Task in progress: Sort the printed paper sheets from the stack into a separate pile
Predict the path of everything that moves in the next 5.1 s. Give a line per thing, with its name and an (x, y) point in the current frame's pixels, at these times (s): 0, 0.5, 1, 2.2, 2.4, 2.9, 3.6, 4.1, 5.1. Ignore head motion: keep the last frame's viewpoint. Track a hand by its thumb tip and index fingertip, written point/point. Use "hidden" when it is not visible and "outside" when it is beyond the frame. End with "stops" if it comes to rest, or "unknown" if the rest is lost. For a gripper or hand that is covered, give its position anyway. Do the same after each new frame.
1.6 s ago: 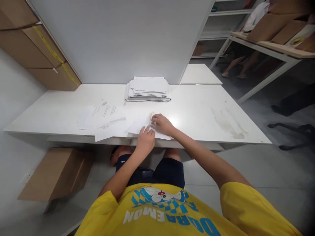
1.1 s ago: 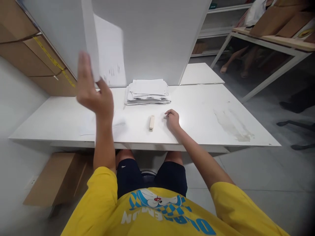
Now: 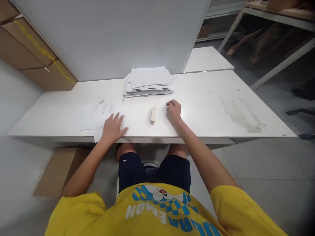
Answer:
paper sheet with long printed lines: (107, 129) (118, 130) (141, 136) (153, 128) (152, 127) (149, 128) (149, 128) (87, 134) (149, 76)
left hand: (129, 126)/(125, 116) (119, 136)/(124, 130) (138, 145)/(144, 141) (156, 139)/(161, 131) (155, 139)/(161, 130) (154, 140)/(160, 131) (151, 142)/(159, 133) (92, 147)/(85, 135) (138, 94)/(146, 88)
right hand: (171, 105)/(167, 105) (168, 106)/(165, 108) (160, 108)/(160, 112) (152, 107)/(152, 104) (145, 106)/(149, 100) (145, 108)/(148, 105) (145, 110)/(145, 108) unknown

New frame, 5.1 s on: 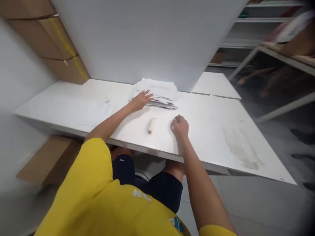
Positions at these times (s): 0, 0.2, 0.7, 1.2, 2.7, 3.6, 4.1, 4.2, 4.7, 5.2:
paper sheet with short text blocks: (97, 113) (97, 113) (100, 124) (122, 143) (156, 138) (162, 133) stops
left hand: (142, 103)/(151, 99) (121, 121)/(120, 112) (117, 130)/(117, 131) (146, 153)/(146, 146) (154, 151)/(163, 144) (155, 141)/(159, 127) (153, 136)/(157, 127) (153, 137)/(157, 129) (153, 137)/(156, 133) (153, 149)/(157, 136)

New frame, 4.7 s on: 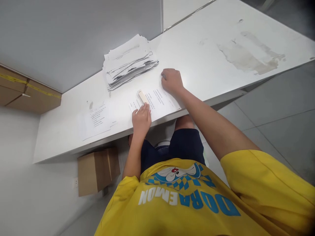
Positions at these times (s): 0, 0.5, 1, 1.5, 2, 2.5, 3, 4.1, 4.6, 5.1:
paper sheet with short text blocks: (155, 102) (154, 103) (107, 85) (124, 52) (124, 57) stops
paper sheet with printed list: (98, 117) (98, 117) (98, 117) (98, 117) (98, 117) (106, 125) (119, 120) (150, 106) (155, 104) (156, 102)
left hand: (149, 111)/(150, 104) (156, 120)/(152, 107) (97, 99)/(100, 98) (119, 65)/(121, 57) (122, 111)/(119, 100) (130, 133)/(120, 119) (131, 126)/(133, 116) (176, 110)/(173, 105) (149, 95)/(146, 86) (144, 96)/(143, 86)
right hand: (162, 77)/(159, 77) (163, 80)/(159, 76) (162, 80)/(158, 79) (162, 78)/(158, 77) (166, 81)/(164, 80) (168, 84)/(166, 82) (165, 82)/(163, 80) (163, 75)/(162, 76) (157, 78)/(160, 73) (158, 77)/(160, 73)

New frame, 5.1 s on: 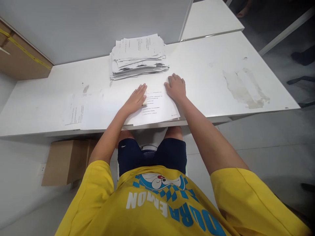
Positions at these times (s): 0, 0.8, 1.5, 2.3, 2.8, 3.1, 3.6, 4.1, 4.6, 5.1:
paper sheet with printed list: (156, 106) (156, 106) (157, 109) (162, 109) (165, 111) (166, 111) (166, 112) (170, 115) (167, 103) hidden
faintly printed paper sheet: (101, 113) (101, 113) (101, 113) (101, 113) (105, 110) (100, 106) (100, 100) (139, 122) (156, 122) (155, 119)
left hand: (147, 95)/(149, 85) (146, 94)/(148, 87) (142, 98)/(142, 91) (127, 122)/(124, 111) (112, 121)/(109, 114) (99, 116)/(98, 109) (92, 118)/(81, 110) (140, 133)/(135, 128) (149, 131)/(148, 128) (151, 128)/(147, 122)
right hand: (165, 81)/(167, 78) (168, 81)/(166, 78) (166, 104)/(168, 91) (174, 103)/(173, 88) (180, 100)/(178, 85) (179, 99)/(179, 85) (180, 98)/(178, 87) (179, 101)/(176, 92) (179, 107)/(172, 99) (175, 116)/(170, 109)

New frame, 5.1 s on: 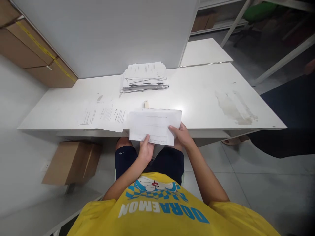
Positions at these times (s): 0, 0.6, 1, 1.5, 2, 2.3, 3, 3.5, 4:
faintly printed paper sheet: (155, 126) (167, 115) (166, 115) (169, 116) (172, 114) (174, 117) (177, 114) (174, 118) (168, 122)
left hand: (150, 133)/(147, 128) (147, 127)/(142, 123) (147, 119)/(143, 116) (149, 119)/(144, 116) (147, 117)/(145, 114) (147, 119)/(144, 110) (153, 120)/(153, 121) (150, 121)/(152, 121) (146, 112)/(148, 113)
right hand: (171, 123)/(168, 119) (181, 115)/(179, 113) (178, 117)/(177, 114) (179, 118)/(179, 116) (185, 121)/(186, 119) (187, 122)/(188, 121) stops

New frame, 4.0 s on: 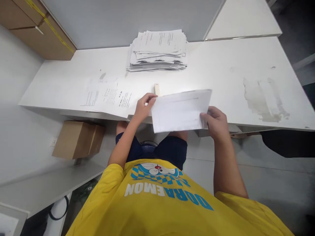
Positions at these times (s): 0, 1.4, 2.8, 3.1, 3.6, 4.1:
faintly printed paper sheet: (181, 111) (205, 100) (158, 47) stops
paper sheet with bold heading: (117, 99) (117, 99) (117, 99) (114, 107) (113, 110) (110, 104)
left hand: (156, 97)/(157, 98) (166, 99)/(170, 87) (164, 104)/(169, 95) (165, 103)/(168, 96) (168, 104)/(169, 91) (150, 130)/(152, 128)
right hand: (201, 114)/(202, 111) (223, 110)/(226, 108) (105, 98)/(105, 84) (104, 111)/(104, 92) (112, 104)/(105, 95) (105, 95)/(106, 84)

